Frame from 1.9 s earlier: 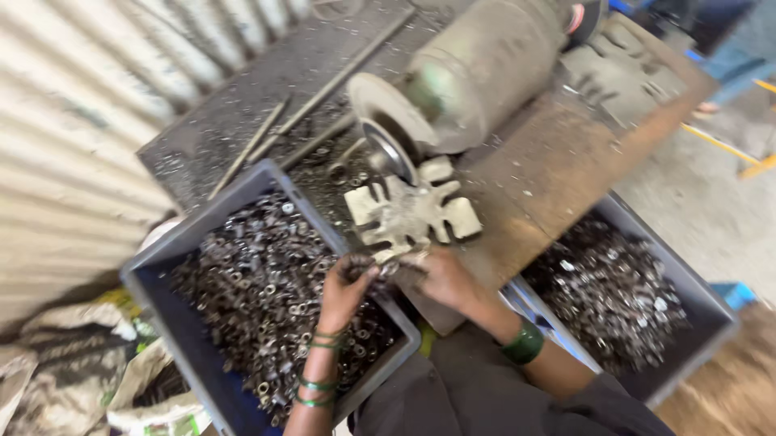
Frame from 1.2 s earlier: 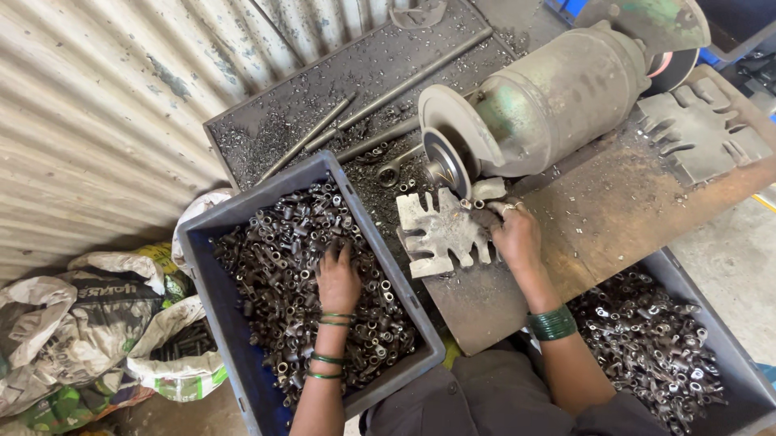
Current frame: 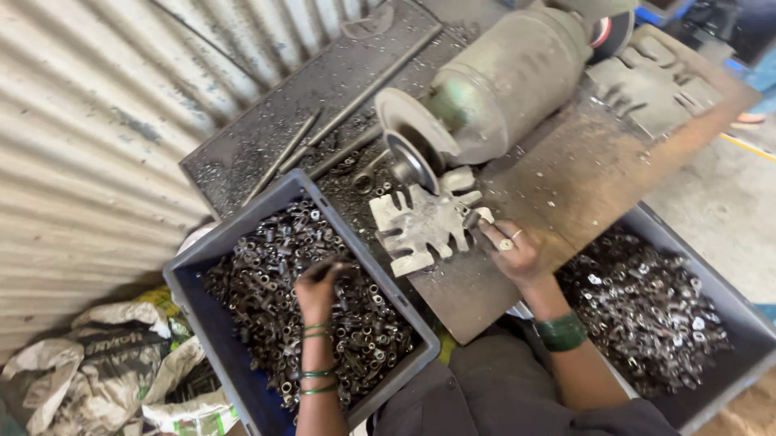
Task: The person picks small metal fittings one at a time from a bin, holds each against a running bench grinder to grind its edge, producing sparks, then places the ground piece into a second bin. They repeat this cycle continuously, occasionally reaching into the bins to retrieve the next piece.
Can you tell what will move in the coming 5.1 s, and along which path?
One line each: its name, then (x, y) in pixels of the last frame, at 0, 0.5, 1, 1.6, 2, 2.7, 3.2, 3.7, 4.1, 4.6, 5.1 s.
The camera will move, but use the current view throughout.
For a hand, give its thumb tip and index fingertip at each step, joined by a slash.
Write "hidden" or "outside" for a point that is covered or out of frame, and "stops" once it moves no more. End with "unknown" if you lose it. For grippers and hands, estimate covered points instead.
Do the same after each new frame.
small metal fitting: hidden hidden hidden (668, 238) (467, 217) (457, 218) hidden hidden hidden hidden hidden
small metal fitting: hidden hidden hidden hidden hidden hidden hidden (447, 247) (459, 226) (472, 203) (478, 203)
left hand: (340, 262)/(335, 252) (351, 273)/(360, 273) (358, 254)/(353, 251) (376, 250)/(372, 251) (363, 265)/(357, 265) (346, 283)/(326, 254) (438, 337)/(459, 282) (417, 284)/(409, 232) (408, 283)/(380, 247) (405, 263)/(387, 240) (409, 268)/(397, 245)
right hand: (486, 233)/(483, 222) (492, 294)/(494, 272) (697, 265)/(711, 258) (671, 244)/(679, 236) (487, 227)/(485, 211) (476, 223)/(462, 213) (465, 342)/(461, 303) (477, 260)/(465, 244) (436, 240)/(437, 228) (483, 216)/(484, 201) (493, 220)/(488, 200)

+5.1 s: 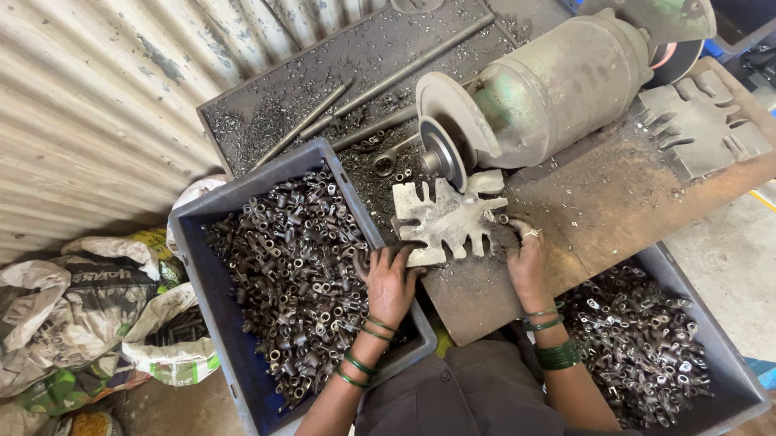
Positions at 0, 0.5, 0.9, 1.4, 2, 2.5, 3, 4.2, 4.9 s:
small metal fitting: (498, 218) (464, 197) (451, 189) (452, 185) (466, 212) hidden hidden hidden hidden
left hand: (420, 270)/(411, 246) (344, 230)/(319, 196) (314, 239)/(306, 208) (303, 232)/(292, 215) (299, 256)/(299, 245) (378, 281)/(392, 273) (421, 347)/(416, 330) (409, 371)/(410, 364) (372, 401)/(370, 393)
right hand: (510, 238)/(510, 218) (479, 222)/(480, 201) (471, 203)/(470, 186) (475, 197)/(469, 180) (478, 234)/(479, 223) (525, 305)/(528, 284) (425, 338)/(436, 334) (418, 381)/(430, 383) (392, 379)/(399, 373)

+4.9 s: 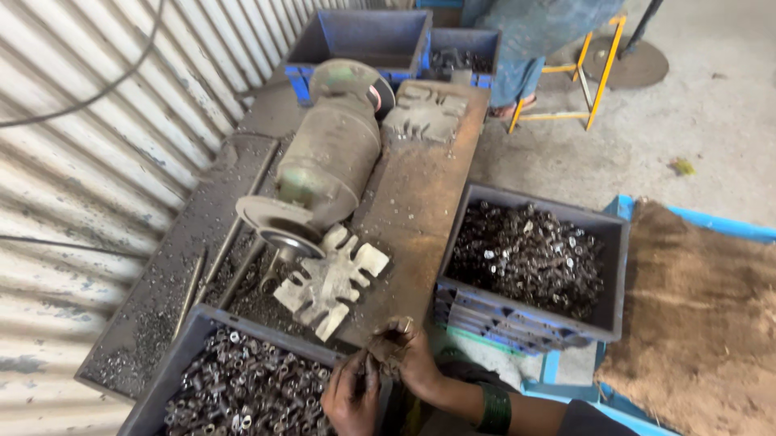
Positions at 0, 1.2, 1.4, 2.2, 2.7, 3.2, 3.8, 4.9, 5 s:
small metal fitting: hidden hidden hidden hidden hidden (433, 186) (445, 143) (390, 133) (387, 130)
left hand: (370, 358)/(361, 351) (408, 255)/(399, 247) (405, 231)/(394, 222) (415, 196)/(413, 195) (428, 171)/(416, 167) (428, 177)/(428, 166) (447, 149)/(425, 138) (275, 207)/(248, 220) (271, 208)/(249, 221)
right hand: (378, 341)/(380, 334) (405, 241)/(405, 233) (403, 230)/(404, 218) (417, 172)/(414, 161) (422, 166)/(419, 154) (444, 151)/(447, 142) (455, 144)/(441, 136) (399, 138)/(401, 131) (394, 135)/(398, 129)

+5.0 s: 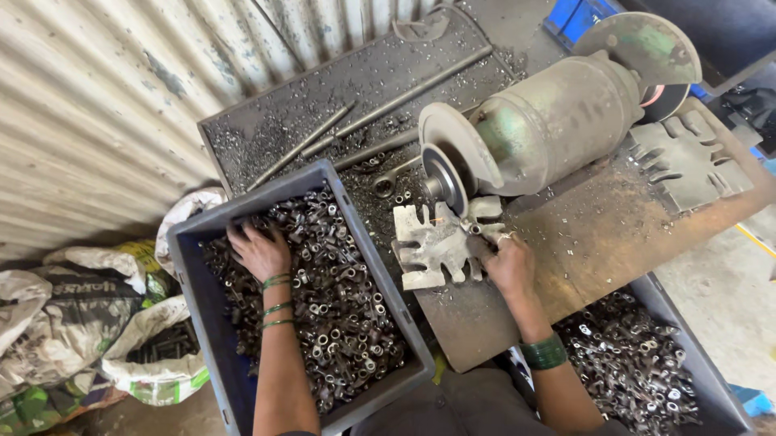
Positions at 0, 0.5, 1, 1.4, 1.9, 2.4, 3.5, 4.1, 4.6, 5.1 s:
small metal fitting: (470, 226) (473, 214) (469, 218) (483, 248) (498, 272) (470, 222) hidden hidden hidden hidden
small metal fitting: hidden hidden hidden hidden hidden hidden (418, 291) (424, 322) (459, 287) (489, 255)
left hand: (273, 213)/(240, 210) (266, 219)/(246, 208) (264, 222)/(243, 203) (254, 234)/(237, 220) (256, 232)/(225, 232) (259, 229)/(230, 226) (440, 301)/(420, 283) (422, 325)/(408, 321) (402, 293)/(391, 284) (431, 294)/(418, 264)
right hand: (470, 243)/(484, 235) (480, 223)/(491, 213) (479, 232)/(489, 222) (480, 260)/(484, 248) (514, 287)/(521, 271) (478, 232)/(488, 220) (495, 306)/(503, 297) (431, 336)/(434, 318) (452, 303)/(460, 287) (500, 251)/(508, 240)

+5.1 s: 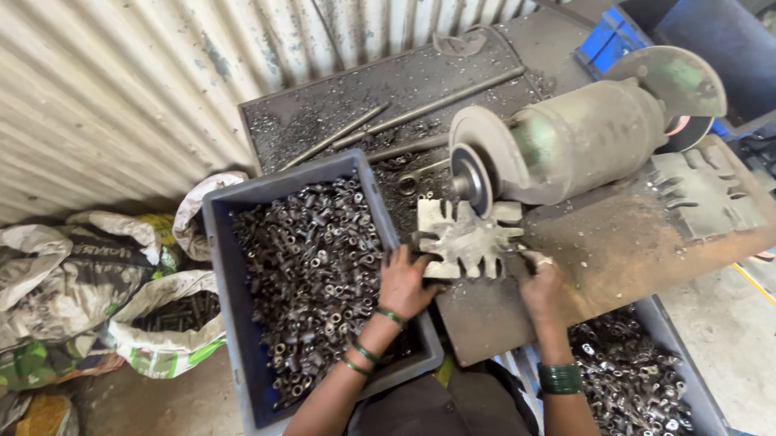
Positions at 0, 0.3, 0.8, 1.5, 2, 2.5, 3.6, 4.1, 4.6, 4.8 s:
small metal fitting: (501, 259) (519, 246) (517, 238) (488, 239) (484, 218) (480, 212) (483, 221) hidden hidden hidden
handful of small metal fittings: hidden hidden hidden hidden hidden hidden (307, 243) (403, 261) (396, 277) (398, 277)
left hand: (441, 289)/(432, 259) (449, 283)/(441, 257) (460, 278)/(454, 253) (333, 211)/(300, 192) (317, 195)/(299, 189) (304, 198)/(294, 195) (283, 236)/(300, 228) (419, 277)/(414, 254) (407, 290)/(407, 267) (407, 289)/(409, 267)
right hand: (512, 257)/(521, 247) (515, 255)/(524, 245) (518, 249)/(529, 240) (489, 253)/(503, 244) (487, 230)/(497, 218) (486, 222)/(496, 211) (489, 232)/(501, 225) (597, 304)/(601, 297) (504, 269)/(508, 264) (496, 269)/(501, 265)

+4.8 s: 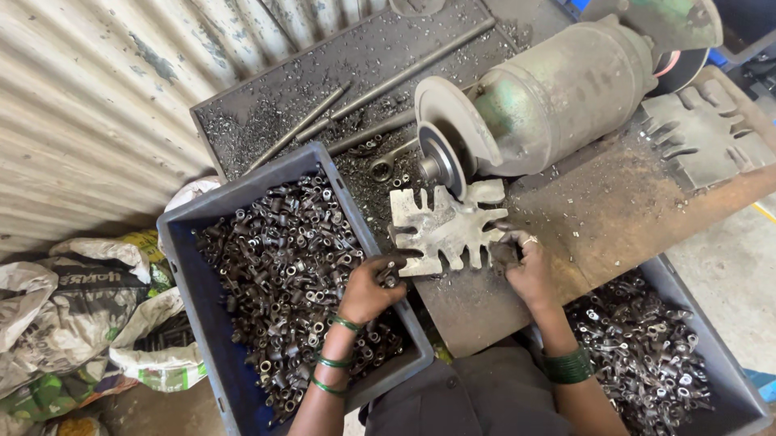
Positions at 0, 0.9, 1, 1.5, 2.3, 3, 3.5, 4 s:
handful of small metal fittings: (389, 276) (419, 303) (424, 306) (430, 300) (470, 315) (445, 279) (445, 283) (432, 274)
left hand: (400, 288)/(400, 263) (445, 304)/(442, 285) (449, 304)/(446, 291) (449, 297)/(448, 285) (479, 315)/(474, 295) (460, 275)/(453, 261) (463, 281)/(460, 272) (418, 239)/(442, 250)
right hand: (498, 251)/(503, 245) (451, 290)/(465, 285) (452, 291)/(466, 284) (461, 282)/(469, 280) (470, 257)/(476, 251) (467, 263)/(466, 243) (472, 267)/(479, 260) (466, 275)/(470, 269)

